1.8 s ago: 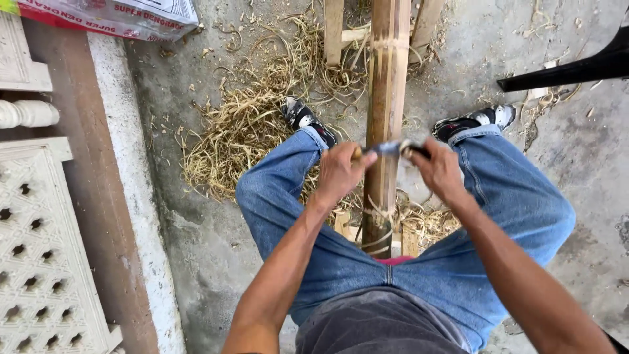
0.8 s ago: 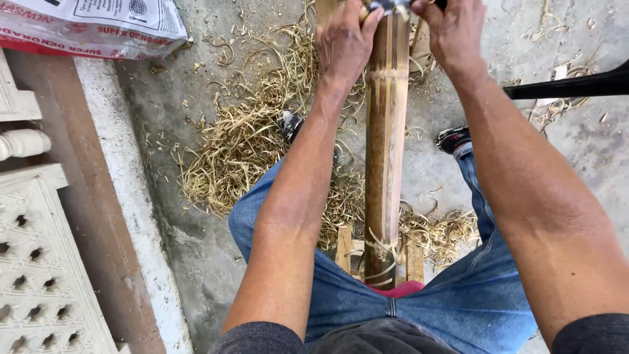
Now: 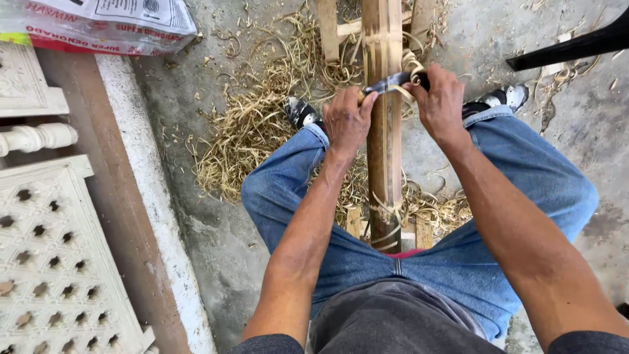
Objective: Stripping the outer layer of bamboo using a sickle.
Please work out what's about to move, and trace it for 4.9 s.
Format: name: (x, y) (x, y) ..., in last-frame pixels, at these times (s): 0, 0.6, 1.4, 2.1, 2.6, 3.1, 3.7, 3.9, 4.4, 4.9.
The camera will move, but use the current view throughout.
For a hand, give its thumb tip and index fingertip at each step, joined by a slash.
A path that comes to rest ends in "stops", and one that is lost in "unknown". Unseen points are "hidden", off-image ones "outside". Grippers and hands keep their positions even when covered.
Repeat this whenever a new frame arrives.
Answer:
curved sickle with wooden handle: (391, 82) (392, 165) (386, 79) outside (380, 52) (384, 106) (386, 191) (384, 181) (372, 85) outside
left hand: (375, 94)/(361, 100) (376, 175)/(363, 177) outside (360, 10)/(347, 22) (363, 67)/(350, 75) (369, 118)/(353, 120) (375, 200)/(360, 204) (372, 186)/(357, 188) unknown
right hand: (405, 86)/(423, 83) (403, 167)/(413, 163) unknown

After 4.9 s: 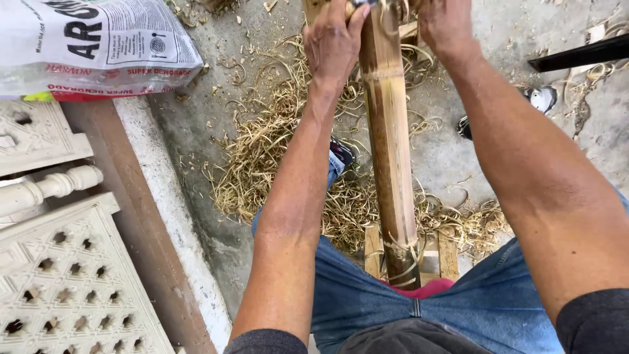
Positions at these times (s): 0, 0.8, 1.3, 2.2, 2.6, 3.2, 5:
curved sickle with wooden handle: (370, 2) (396, 109) (403, 170) hidden hidden (387, 94) (392, 24)
left hand: (362, 10)/(348, 17) (382, 127)/(364, 129) (388, 186)/(374, 188) outside/(349, 1) outside/(351, 5) (376, 109)/(358, 110) (373, 39)/(359, 46)
right hand: outside/(418, 2) (417, 108)/(429, 107) (418, 171)/(434, 170) unknown

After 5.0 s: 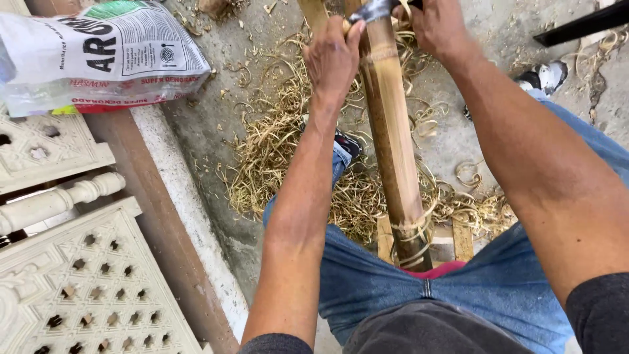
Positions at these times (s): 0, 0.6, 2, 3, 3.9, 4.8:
curved sickle with wooden handle: (374, 9) (403, 140) (417, 230) (286, 204) (259, 200) (259, 202)
bamboo pole: (389, 113) (389, 113) (389, 113) (389, 113) (381, 92) (371, 98)
left hand: (358, 24)/(346, 34) (391, 156)/(372, 151) (409, 249)/(393, 246) (286, 241)/(299, 246) (269, 242)/(288, 245) (262, 241)/(281, 245)
right hand: (406, 1)/outside (418, 142)/(431, 135) (431, 217)/(432, 205) (416, 236)/(429, 236) (380, 191)/(426, 164) (373, 205)/(408, 182)

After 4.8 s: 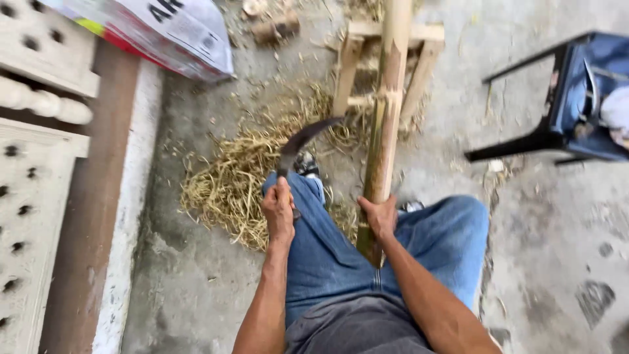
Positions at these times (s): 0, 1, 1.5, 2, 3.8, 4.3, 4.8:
curved sickle with wooden handle: (295, 144) (379, 118) (394, 48) hidden hidden (392, 65) (389, 108)
bamboo pole: (386, 123) (378, 134) stops
left hand: (280, 176)/(289, 190) (353, 132)/(344, 146) (381, 53)/(369, 66) (382, 45)/(372, 54) (377, 46)/(368, 49) (378, 69)/(366, 74) (378, 112)/(364, 115)
right hand: (360, 197)/(387, 193) (421, 161)/(437, 157) (415, 53)/(422, 55) unknown

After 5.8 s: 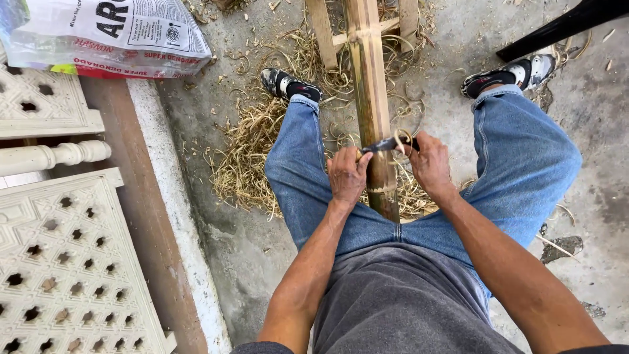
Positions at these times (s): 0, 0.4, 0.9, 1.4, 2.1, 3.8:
curved sickle with wooden handle: (384, 145) (384, 145) outside outside (366, 47) hidden
left hand: (372, 154)/(358, 154) (371, 155)/(358, 157) outside outside (354, 61)/(340, 61) unknown
right hand: (398, 146)/(418, 149) (398, 153)/(411, 156) outside unknown

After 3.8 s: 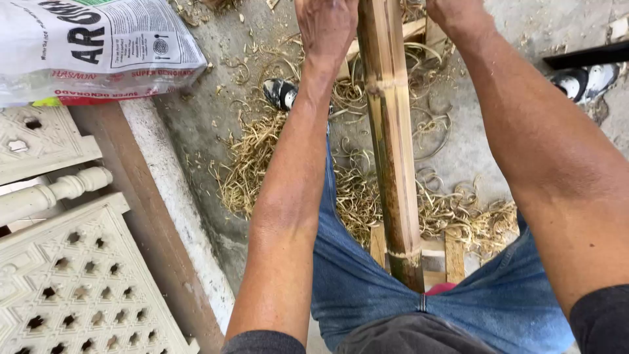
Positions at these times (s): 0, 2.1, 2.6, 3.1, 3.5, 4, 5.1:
curved sickle with wooden handle: hidden hidden (382, 25) (398, 88) (406, 121) (403, 210) hidden

